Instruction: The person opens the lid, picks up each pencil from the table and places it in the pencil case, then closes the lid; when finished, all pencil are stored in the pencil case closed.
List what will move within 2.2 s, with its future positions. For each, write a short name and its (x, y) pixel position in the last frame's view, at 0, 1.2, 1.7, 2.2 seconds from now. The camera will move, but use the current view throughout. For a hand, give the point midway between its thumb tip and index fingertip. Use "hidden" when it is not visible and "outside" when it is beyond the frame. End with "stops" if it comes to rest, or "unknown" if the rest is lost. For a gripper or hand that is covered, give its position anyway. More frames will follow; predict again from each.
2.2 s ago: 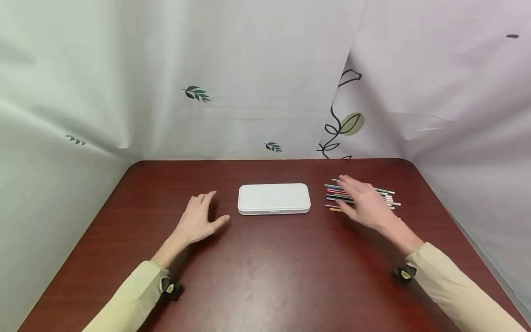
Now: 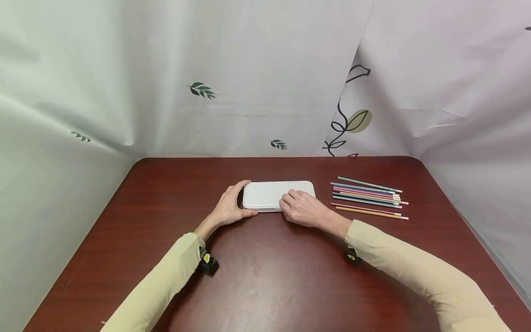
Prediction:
right hand: (281, 205) (282, 183) (284, 168) (289, 164)

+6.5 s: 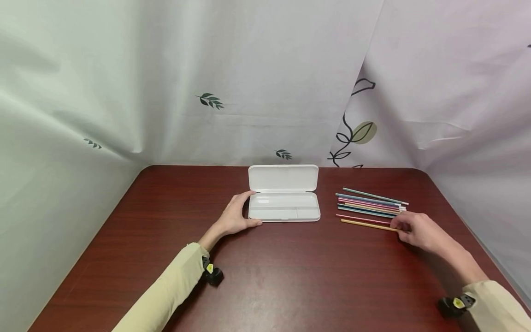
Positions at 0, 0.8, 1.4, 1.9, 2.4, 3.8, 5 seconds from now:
yellow pencil: (374, 226) (351, 210) (306, 201) (286, 201) stops
right hand: (397, 233) (370, 217) (324, 203) (304, 203) (298, 204) (402, 228) (400, 230)

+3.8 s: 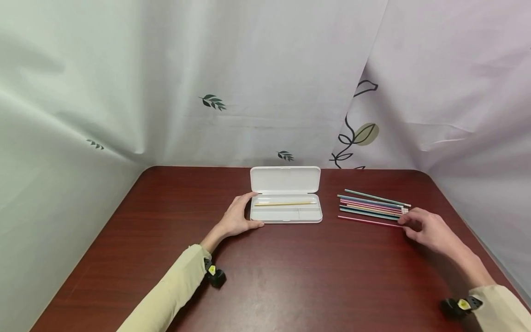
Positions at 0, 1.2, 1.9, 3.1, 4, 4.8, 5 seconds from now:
pink pencil: (373, 221) (372, 222) (344, 208) (290, 203) (286, 206) stops
right hand: (404, 230) (403, 232) (370, 217) (316, 205) (313, 202) (400, 222) (402, 225)

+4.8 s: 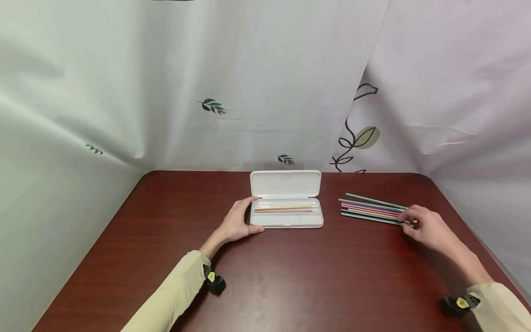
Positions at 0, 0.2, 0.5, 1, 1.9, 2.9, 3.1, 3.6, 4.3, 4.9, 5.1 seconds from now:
green pencil: (374, 219) (374, 219) (374, 219) (374, 220) (352, 212) (298, 204) (294, 205) (288, 208) stops
right hand: (402, 226) (404, 229) (401, 229) (402, 230) (379, 220) (324, 207) (320, 207) (312, 208) (309, 208) (347, 204) (371, 214)

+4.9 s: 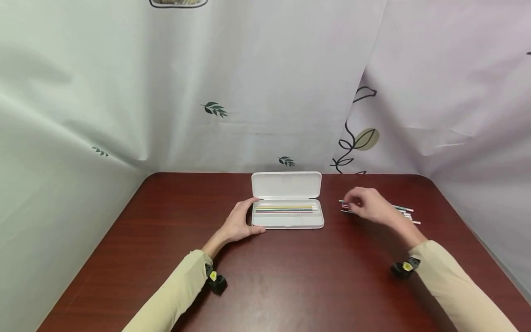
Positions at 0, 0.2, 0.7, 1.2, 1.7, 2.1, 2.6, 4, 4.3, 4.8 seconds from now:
dark blue pencil: (374, 217) (374, 217) (374, 217) (375, 217) (375, 216) (374, 217) (373, 220) (340, 209) (327, 208) (308, 207)
right hand: (346, 205) (370, 215) (405, 225) (407, 226) (405, 227) (404, 227) (403, 229) (369, 216) (356, 214) (336, 212)

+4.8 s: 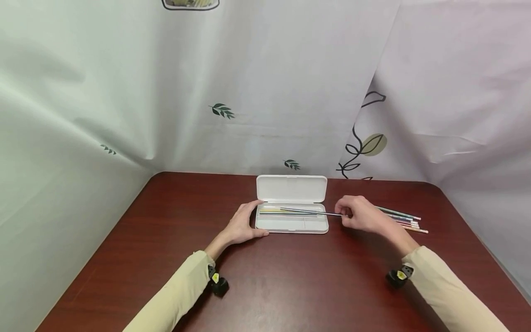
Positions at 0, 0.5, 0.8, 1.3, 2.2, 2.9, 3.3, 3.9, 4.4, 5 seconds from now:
dark blue pencil: (313, 211) (300, 211) (294, 212) (292, 214) stops
right hand: (340, 217) (328, 214) (323, 214) (319, 215) (349, 213) (410, 231) (411, 234) (411, 232) (412, 234) (408, 232)

